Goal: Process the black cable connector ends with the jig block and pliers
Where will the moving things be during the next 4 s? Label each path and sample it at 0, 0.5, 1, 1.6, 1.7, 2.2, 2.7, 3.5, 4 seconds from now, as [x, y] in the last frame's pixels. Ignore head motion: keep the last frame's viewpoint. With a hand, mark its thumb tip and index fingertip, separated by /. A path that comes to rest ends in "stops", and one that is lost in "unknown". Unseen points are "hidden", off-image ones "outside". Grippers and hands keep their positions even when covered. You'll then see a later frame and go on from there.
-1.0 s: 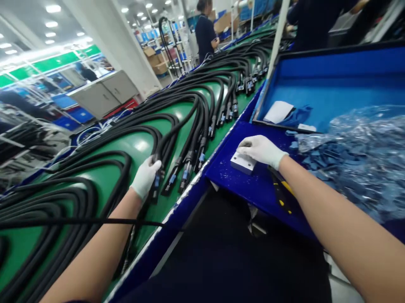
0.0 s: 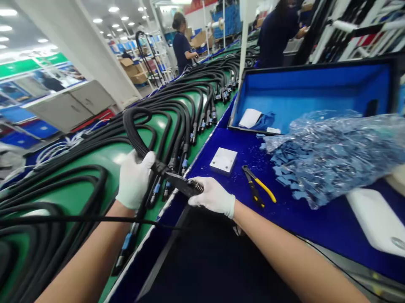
yellow and black handled pliers: [258, 185] [251, 174] [231, 172] [237, 179] [241, 178] [241, 172] [246, 190] stops
black cable hose with connector: [136, 139] [169, 164] [172, 157] [177, 154] [179, 155] [182, 155] [187, 157] [199, 146] [189, 99]
right hand: [190, 205]/[184, 188] [252, 190]/[258, 187] [240, 192]/[222, 184] [243, 193]/[238, 187] [245, 191]/[239, 181] [246, 183]/[244, 185] [247, 181]/[248, 162] [240, 187]/[240, 171] [272, 169]/[273, 166]

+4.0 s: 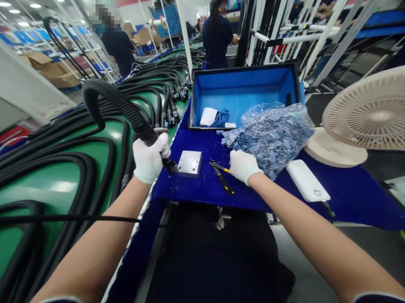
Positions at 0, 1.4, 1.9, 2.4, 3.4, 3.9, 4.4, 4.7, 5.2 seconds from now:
yellow and black handled pliers: [221, 174] [221, 174] [221, 174] [221, 174] [220, 169] [196, 178] [196, 180] [197, 181] [205, 182]
black cable hose with connector: [127, 109] [114, 128] hidden hidden hidden hidden hidden hidden hidden
black cable hose with connector: hidden hidden [45, 271] outside [131, 180] [131, 172] [134, 175] [137, 175] [140, 174]
left hand: [170, 137]/[168, 134] [139, 153]/[139, 156] [74, 257]/[69, 260] outside [179, 183]/[181, 179] [179, 171]/[181, 168] [182, 176]/[186, 172] [188, 177]/[189, 169] [193, 160]/[195, 149]
right hand: [233, 163]/[234, 160] [173, 168]/[174, 169] unknown

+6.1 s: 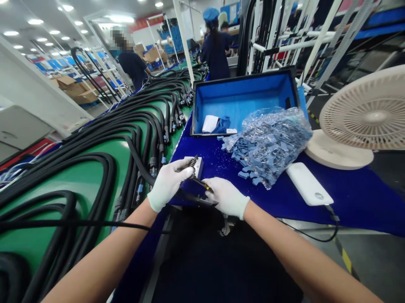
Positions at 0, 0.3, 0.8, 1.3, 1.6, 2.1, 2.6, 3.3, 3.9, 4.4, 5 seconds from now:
yellow and black handled pliers: [204, 185] [214, 173] [225, 174] stops
black cable hose with connector: [145, 174] [141, 167] [146, 181] [142, 196] [147, 173] [144, 110] [150, 113] [155, 116] hidden hidden hidden
black cable hose with connector: hidden hidden hidden hidden hidden hidden hidden hidden [65, 281] [6, 201] [115, 173]
small blue plastic clip: hidden hidden hidden hidden hidden hidden [231, 160] [175, 157] hidden hidden hidden
left hand: [196, 166]/[198, 157] [193, 161]/[192, 150] [204, 185]/[212, 183] [206, 194]/[210, 164] [184, 175]/[192, 178] [178, 141]/[177, 138] unknown
right hand: [208, 189]/[206, 187] [210, 192]/[211, 169] [209, 195]/[208, 172] [211, 197]/[205, 175] [208, 196]/[205, 180] [245, 175]/[241, 173] [226, 164]/[224, 159] [175, 162]/[183, 165] [178, 167]/[182, 168] [141, 222]/[134, 203] [176, 215]/[175, 201]

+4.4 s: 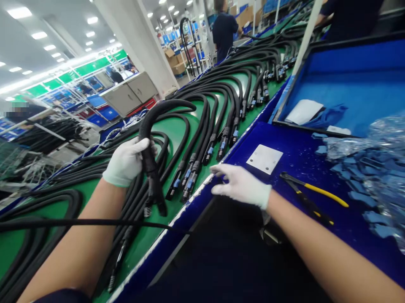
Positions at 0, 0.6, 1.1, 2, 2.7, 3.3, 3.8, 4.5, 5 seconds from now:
yellow and black handled pliers: [310, 195] [310, 195] [310, 195] [303, 182] [278, 180] [278, 181] [324, 197] stops
black cable hose with connector: [146, 130] [209, 136] [195, 139] [214, 151] [220, 149] [226, 147] [230, 146] [230, 166] [230, 160]
left hand: [149, 140]/[153, 143] [233, 178]/[243, 169] [226, 177]/[235, 172] [264, 167]/[261, 159] [273, 165]/[272, 157] [285, 158]/[279, 151] [297, 157]/[296, 146] [300, 193]/[307, 153] [295, 190]/[295, 174]
right hand: [214, 189]/[209, 169] [253, 204]/[249, 187] [256, 199]/[251, 173] [311, 194]/[306, 194] [285, 195]/[277, 192] [280, 191]/[277, 184] [311, 199]/[314, 180] [311, 208]/[317, 188] [320, 203]/[327, 186]

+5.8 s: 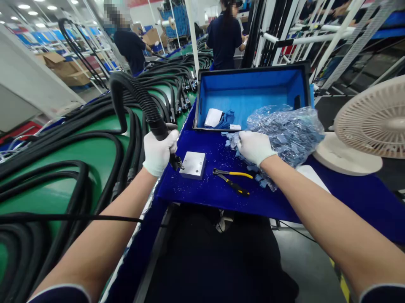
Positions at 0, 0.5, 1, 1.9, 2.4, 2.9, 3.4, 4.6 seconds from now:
yellow and black handled pliers: [231, 179] [231, 179] [231, 179] [231, 179] [231, 179] [231, 179] [208, 183] [210, 190]
black cable hose with connector: [144, 101] [162, 109] [162, 110] hidden hidden hidden hidden hidden
black cable hose with connector: hidden hidden hidden [63, 286] outside [122, 192] [130, 172] [142, 176]
small blue plastic clip: [238, 140] [202, 162] [179, 156] hidden hidden hidden hidden hidden
left hand: [180, 133]/[178, 129] [184, 138]/[182, 135] [182, 140]/[182, 135] [73, 283]/[75, 268] [10, 197]/[38, 192] [170, 199]/[174, 194] [182, 174]/[184, 169] [201, 172]/[200, 157]
right hand: [239, 142]/[240, 141] [200, 169]/[199, 168] [179, 157]/[188, 163] [184, 165]/[184, 164] [131, 249]/[125, 210] [211, 198]/[220, 195] [216, 195]/[203, 192] [209, 198]/[206, 192]

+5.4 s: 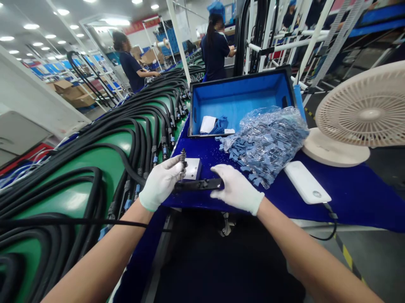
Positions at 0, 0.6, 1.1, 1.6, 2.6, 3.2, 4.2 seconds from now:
yellow and black handled pliers: [214, 186] [236, 179] stops
black cable hose with connector: [134, 175] [143, 182] [139, 183] [146, 159] [156, 123] [92, 179] hidden
small blue plastic clip: hidden hidden hidden hidden [174, 161] [101, 212] hidden
left hand: [185, 163]/[187, 156] [200, 191]/[208, 186] [198, 189]/[197, 178] unknown
right hand: [212, 194]/[208, 175] [204, 202]/[199, 176] [203, 194]/[203, 177] [230, 153]/[231, 153] [174, 166]/[181, 167] [177, 168]/[179, 169] [133, 254]/[124, 224]

